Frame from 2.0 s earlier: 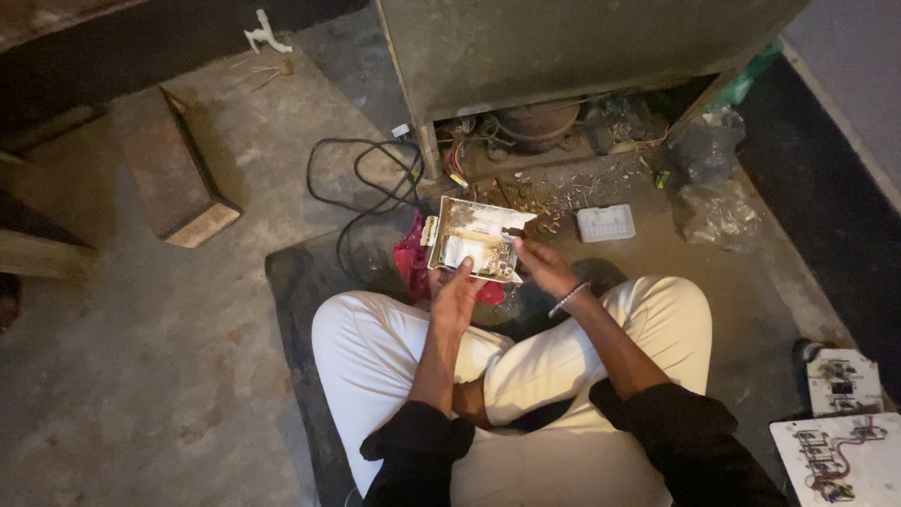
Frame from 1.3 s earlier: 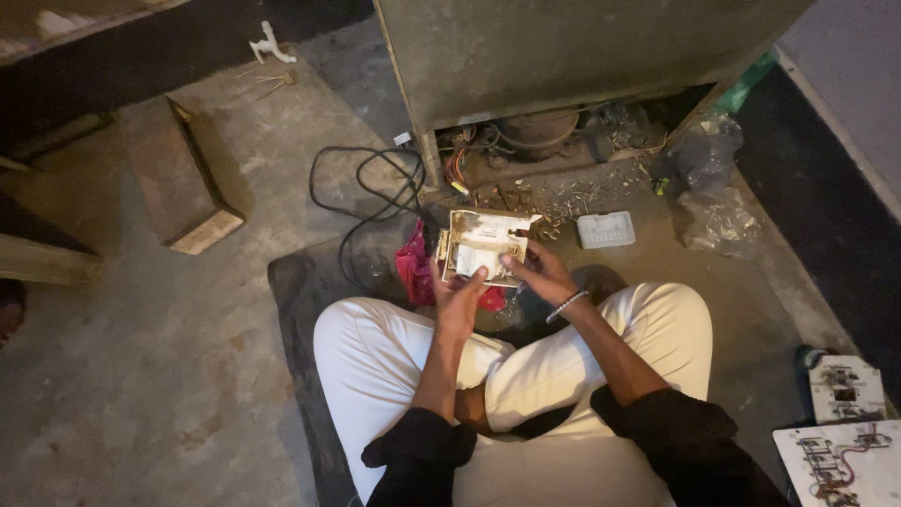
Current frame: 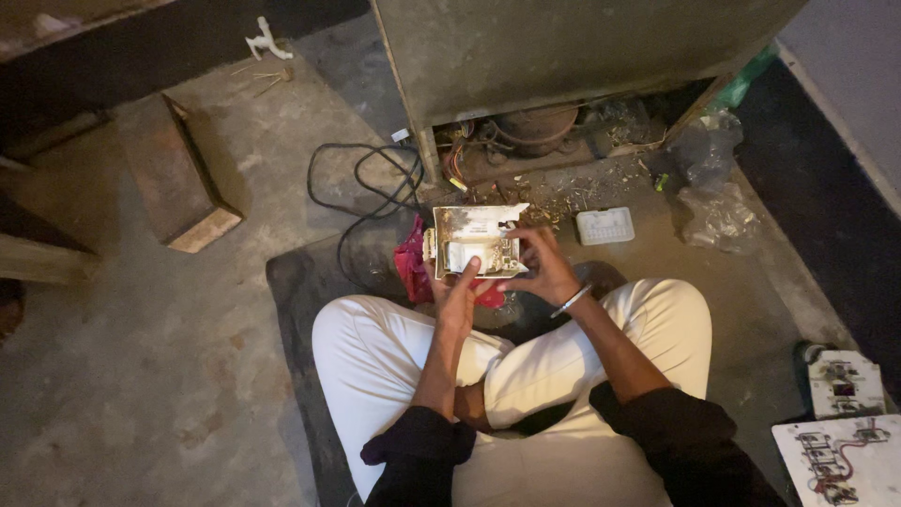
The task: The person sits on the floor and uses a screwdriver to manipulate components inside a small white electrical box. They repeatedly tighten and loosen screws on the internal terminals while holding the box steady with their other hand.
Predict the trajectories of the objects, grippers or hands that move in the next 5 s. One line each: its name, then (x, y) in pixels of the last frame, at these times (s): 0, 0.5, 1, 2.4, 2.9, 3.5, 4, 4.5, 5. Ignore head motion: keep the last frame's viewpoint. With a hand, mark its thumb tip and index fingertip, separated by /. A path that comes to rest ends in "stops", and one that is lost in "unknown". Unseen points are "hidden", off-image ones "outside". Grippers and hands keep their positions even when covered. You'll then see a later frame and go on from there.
left hand: (475, 266)/(433, 247) (476, 264)/(435, 244) (476, 265)/(434, 246) (457, 256)/(466, 244) (458, 261)/(486, 258) (460, 261)/(483, 257) (464, 260)/(470, 250) (467, 260)/(465, 247) (471, 261)/(471, 252)
right hand: (500, 290)/(508, 235) (505, 281)/(508, 236) (511, 280)/(508, 236) (514, 276)/(514, 228) (506, 279)/(502, 247) (499, 281)/(502, 248) (507, 272)/(509, 248) (508, 269)/(517, 257) (510, 267)/(519, 258)

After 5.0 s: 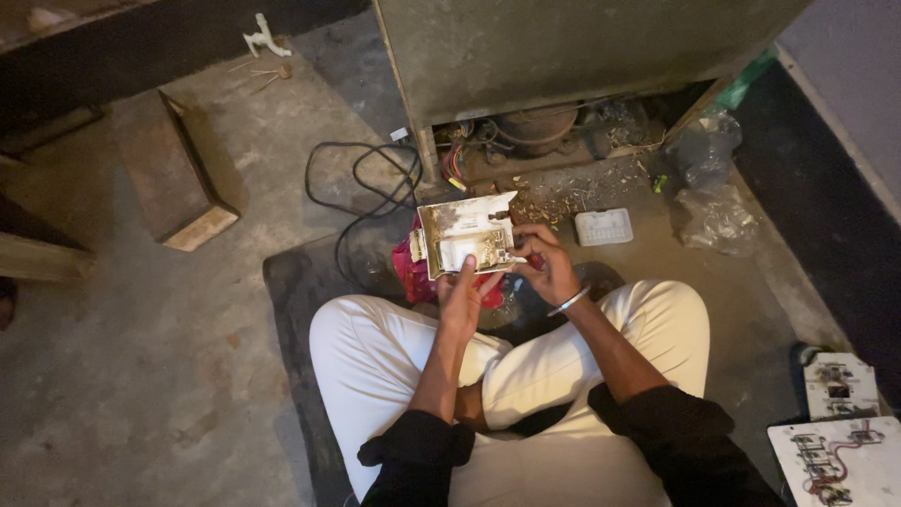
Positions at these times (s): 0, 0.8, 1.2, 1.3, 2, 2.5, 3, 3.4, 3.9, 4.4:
white plastic electrical box: (466, 235) (463, 239) (464, 239) (462, 239) (450, 243) stops
left hand: (471, 260)/(472, 251) (469, 258)/(467, 247) (471, 259)/(468, 247) (470, 258)/(468, 247) (462, 256)/(456, 250) (462, 254)/(452, 248) (466, 256)/(457, 249) (468, 257)/(463, 252) (467, 256)/(460, 249) (463, 256)/(451, 248)
right hand: (510, 266)/(520, 257) (507, 272)/(510, 253) (508, 272)/(514, 261) (506, 272)/(512, 260) (534, 245)/(535, 237) (527, 258)/(521, 252) (537, 262)/(538, 262) (536, 262)/(538, 262) (533, 264)/(534, 262) (533, 254)/(533, 249)

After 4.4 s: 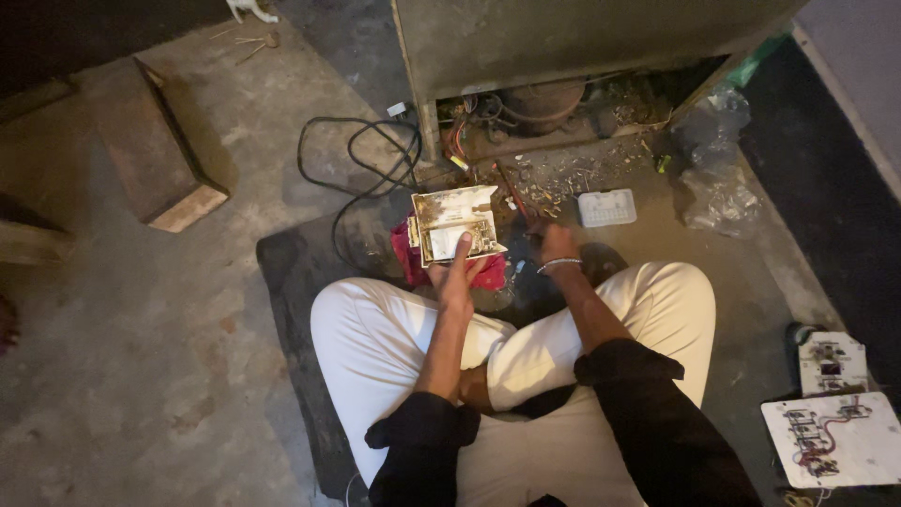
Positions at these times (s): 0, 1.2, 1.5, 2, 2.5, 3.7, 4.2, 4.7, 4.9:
right hand: (534, 237)/(534, 232) (521, 235)/(527, 229) (523, 222)/(530, 208) (522, 240)/(519, 231) (514, 247)/(512, 239) (508, 253)/(503, 246) stops

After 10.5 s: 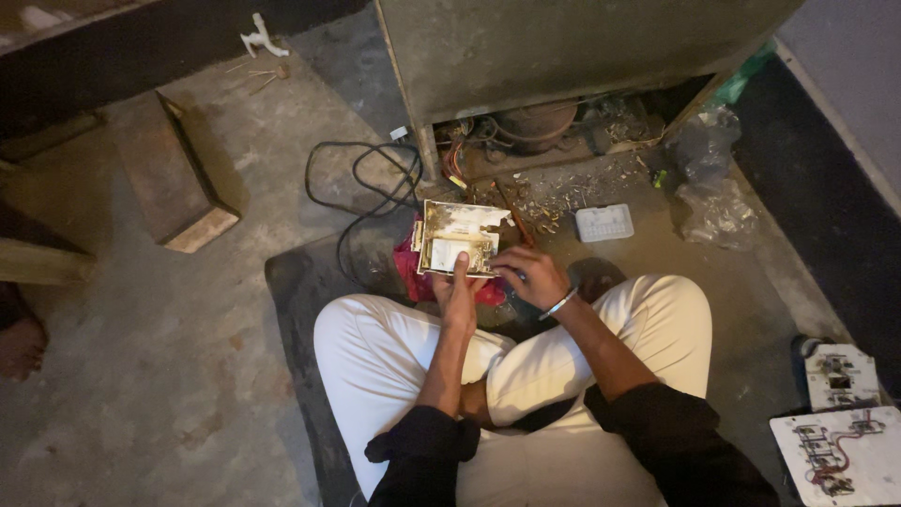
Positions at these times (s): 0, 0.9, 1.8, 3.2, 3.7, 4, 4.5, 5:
white plastic electrical box: (460, 239) (464, 239) (463, 240) (455, 239) (451, 237) (441, 239) stops
red-handled screwdriver: (518, 221) (518, 221) (518, 221) (528, 236) (536, 241) (540, 238) stops
left hand: (462, 256)/(452, 246) (467, 257)/(457, 246) (469, 257)/(459, 246) (463, 256)/(448, 246) (463, 259)/(438, 246) (451, 257)/(424, 246) stops
right hand: (500, 271)/(493, 261) (498, 271)/(499, 267) (493, 271)/(503, 267) (534, 260)/(535, 245) (565, 229)/(574, 204) (584, 228)/(596, 203) (597, 227)/(610, 201) (592, 228)/(604, 205)

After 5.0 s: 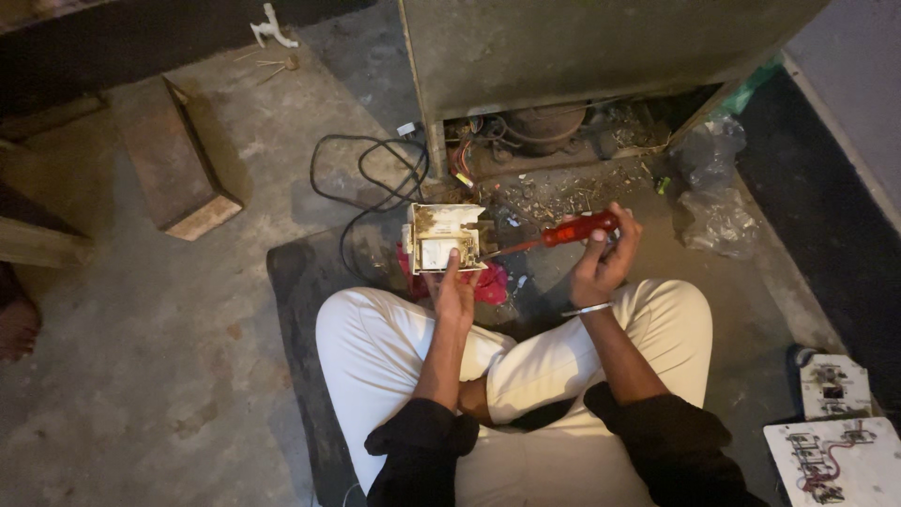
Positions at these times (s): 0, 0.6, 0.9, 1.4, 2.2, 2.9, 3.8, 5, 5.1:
red-handled screwdriver: (553, 237) (545, 241) (548, 241) (548, 241) (545, 240) (516, 248) (518, 258) (517, 275) (515, 275)
left hand: (454, 256)/(427, 246) (454, 256)/(425, 248) (454, 256)/(424, 252) (456, 257)/(424, 250) (455, 258)/(424, 251) (442, 257)/(424, 248) (446, 260)/(430, 250) (450, 259)/(448, 247) (449, 259)/(447, 248)
right hand: (601, 229)/(614, 206) (581, 236)/(596, 213) (589, 237)/(604, 214) (591, 235)/(606, 212) (580, 231)/(601, 210) (528, 254)/(547, 233) (539, 265)/(546, 242) (526, 290)/(537, 271) (524, 284)/(533, 269)

